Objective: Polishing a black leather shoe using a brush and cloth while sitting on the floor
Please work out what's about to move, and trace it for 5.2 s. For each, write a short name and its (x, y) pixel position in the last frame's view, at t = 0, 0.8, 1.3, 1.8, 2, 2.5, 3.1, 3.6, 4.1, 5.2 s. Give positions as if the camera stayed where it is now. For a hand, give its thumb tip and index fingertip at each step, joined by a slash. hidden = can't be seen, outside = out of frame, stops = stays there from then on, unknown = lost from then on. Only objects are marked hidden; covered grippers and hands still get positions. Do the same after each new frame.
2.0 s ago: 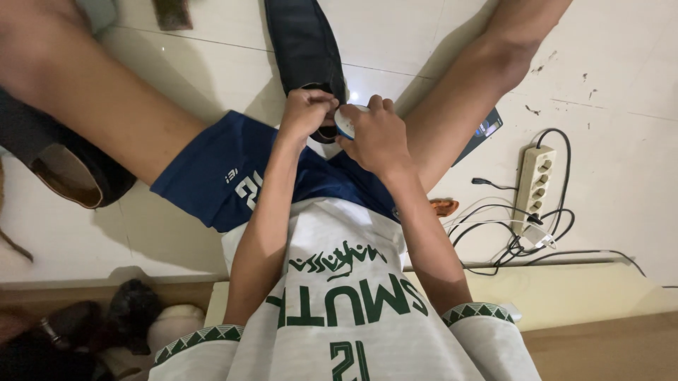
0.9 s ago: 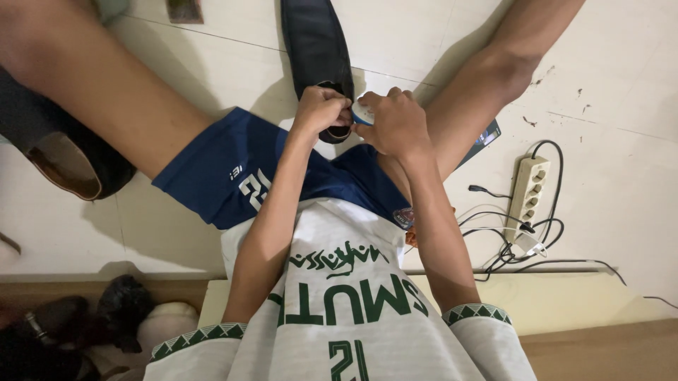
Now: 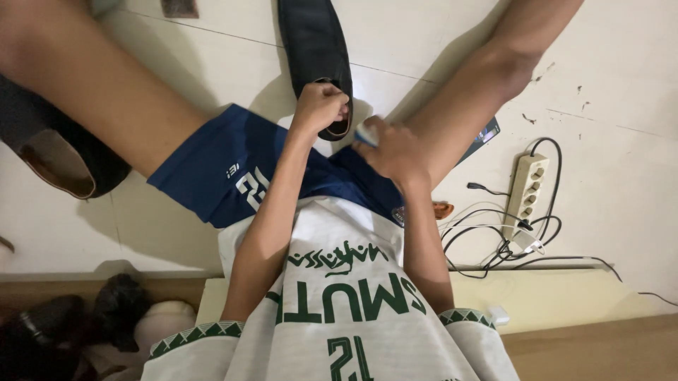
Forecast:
blue and white scrub brush: (367, 134) (369, 133) (345, 93) (365, 106) (363, 110) (361, 74) (351, 53) (348, 113) (349, 62) (353, 93)
left hand: (346, 99)/(350, 99) (325, 103)/(323, 105) (317, 81)/(335, 91) (337, 92)/(343, 81) (329, 84)/(344, 71) (323, 85)/(335, 78) (315, 89)/(334, 81) (310, 87)/(330, 81) (308, 92)/(314, 90) (321, 89)/(323, 84)
right hand: (355, 146)/(364, 127) (364, 135)/(389, 111) (330, 97)/(362, 70) (358, 110)/(376, 80) (355, 117)/(372, 87) (352, 79)/(373, 48) (340, 57)/(362, 27) (335, 119)/(356, 88) (332, 66)/(354, 35) (342, 104)/(353, 67)

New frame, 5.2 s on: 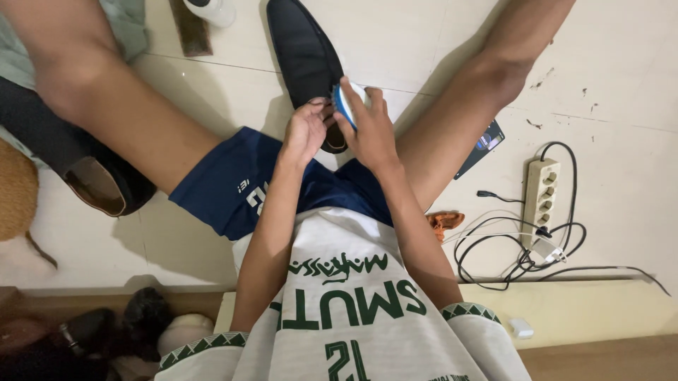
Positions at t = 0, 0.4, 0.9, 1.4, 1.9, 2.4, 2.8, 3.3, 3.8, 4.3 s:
black leather shoe: (307, 66) (306, 63) (308, 63) (307, 62) (305, 66) (292, 77) (286, 73) (293, 76) (306, 70) (338, 72)
blue and white scrub brush: (346, 104) (345, 78) (348, 106) (347, 84) (341, 113) (323, 137) (317, 87) (326, 136) (357, 118) (402, 144)
left hand: (321, 104)/(322, 99) (318, 108)/(325, 100) (320, 105)/(326, 100) (319, 103)/(327, 99) (309, 108)/(317, 103) (282, 107)/(287, 109) (285, 106)/(299, 97) (283, 104)/(289, 103) (309, 103)/(332, 121) (325, 65)/(357, 61)
right hand: (337, 115)/(344, 80) (333, 90)/(336, 56) (340, 119)/(339, 87) (340, 94)/(344, 61) (334, 118)/(343, 87) (312, 147)/(329, 114) (300, 96)/(316, 62) (316, 151)/(335, 120) (346, 123)/(375, 95) (363, 157)/(405, 129)

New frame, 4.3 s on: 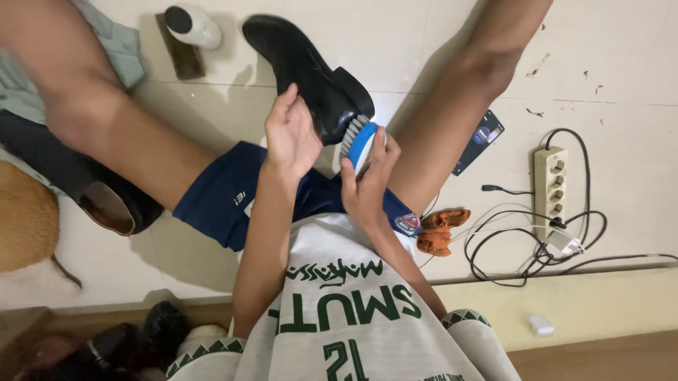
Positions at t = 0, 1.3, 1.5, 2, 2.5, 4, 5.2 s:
black leather shoe: (309, 80) (318, 110) (319, 113) (300, 115) (295, 114) (230, 102) (249, 108)
blue and white scrub brush: (361, 145) (359, 155) (439, 148) (358, 105) (363, 109) stops
orange cloth: (441, 230) (441, 230) (441, 230) (441, 230) (441, 230) (240, 137) (250, 184)
left hand: (293, 76)/(328, 68) (245, 108)/(297, 92) (248, 110)/(303, 96) (247, 124)/(306, 114) (241, 122)/(281, 137) (196, 127)/(261, 101) (206, 122)/(269, 118)
right hand: (344, 161)/(382, 129) (335, 177)/(366, 145) (458, 150)/(465, 127) (384, 99)/(366, 105) (452, 188)/(465, 185) (275, 145)/(265, 118) (281, 186)/(265, 168)

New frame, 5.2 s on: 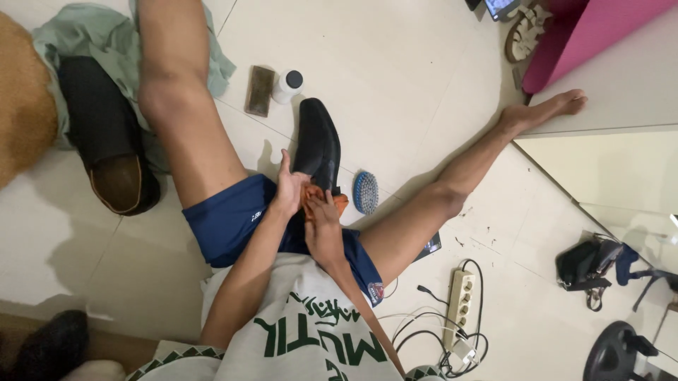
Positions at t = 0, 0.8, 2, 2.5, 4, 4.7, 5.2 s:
black leather shoe: (318, 153) (318, 150) (354, 152) (355, 150) (329, 150) (330, 153) (336, 148)
orange cloth: (323, 201) (330, 180) (369, 192) (359, 197) (334, 212) (345, 215) (343, 194)
left hand: (285, 148)/(323, 166) (289, 150)/(334, 155) (385, 197)/(365, 169) (359, 172)/(350, 173) (289, 152)/(321, 155) (324, 211)/(324, 195) (324, 200)/(329, 197)
right hand: (310, 218)/(308, 199) (329, 194)/(321, 182) (360, 205)/(369, 190) (370, 195)/(386, 187) (323, 232)/(315, 211) (351, 222)/(355, 195) (340, 209)/(337, 189)

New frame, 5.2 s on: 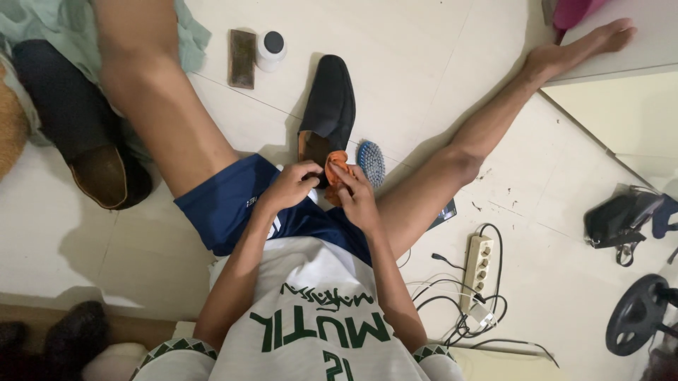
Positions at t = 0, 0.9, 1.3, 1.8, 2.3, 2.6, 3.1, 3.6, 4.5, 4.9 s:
black leather shoe: (328, 119) (340, 134) (334, 177) (334, 174) (323, 167) stops
orange cloth: (337, 171) (335, 189) (343, 209) (345, 207) (345, 193) (348, 197) (347, 192) stops
left hand: (319, 178)/(325, 173) (316, 162)/(328, 175) (331, 153)/(324, 173) (334, 157)/(319, 172) (317, 146)/(312, 162) (315, 141)/(309, 158) (320, 143)/(316, 158) stops
right hand: (338, 185)/(332, 165) (330, 174)/(331, 174) (346, 192)/(344, 190) (342, 184)/(341, 201) (334, 177)/(337, 180) (343, 174)/(338, 173) (339, 170)/(340, 183) (341, 168)/(343, 176) (347, 174)/(342, 171) (345, 167)/(347, 179)

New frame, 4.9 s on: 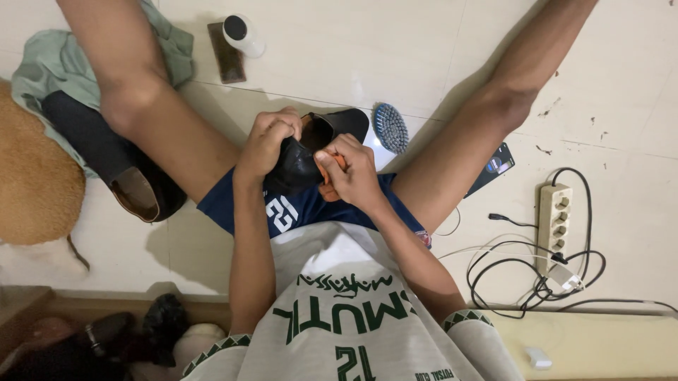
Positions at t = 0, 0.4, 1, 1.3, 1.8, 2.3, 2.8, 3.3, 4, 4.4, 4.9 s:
black leather shoe: (305, 151) (314, 145) (346, 162) (364, 166) (356, 133) (346, 155) (347, 138) (353, 136) (361, 109) (349, 131) (313, 174)
orange cloth: (331, 177) (349, 162) (375, 136) (392, 151) (367, 182) (366, 225) (384, 152) (355, 172) (374, 164) (359, 193) (368, 172)
left hand: (295, 127)/(297, 143) (283, 114)/(287, 131) (331, 145)/(339, 155) (351, 148)/(353, 168) (351, 153)/(354, 169) (322, 153)/(331, 164) (351, 159)/(361, 154) (339, 156)/(344, 145) (332, 125)/(343, 122) (313, 130)/(324, 131) (297, 174)/(299, 185)
right hand: (317, 152)/(324, 165) (369, 143)/(363, 127) (370, 143)/(389, 117) (392, 161)/(406, 140) (351, 193)/(358, 190) (370, 231)/(370, 209) (363, 163)/(383, 146) (326, 206)/(319, 194) (361, 164)/(385, 140) (345, 192)/(362, 173) (388, 159)/(387, 141)

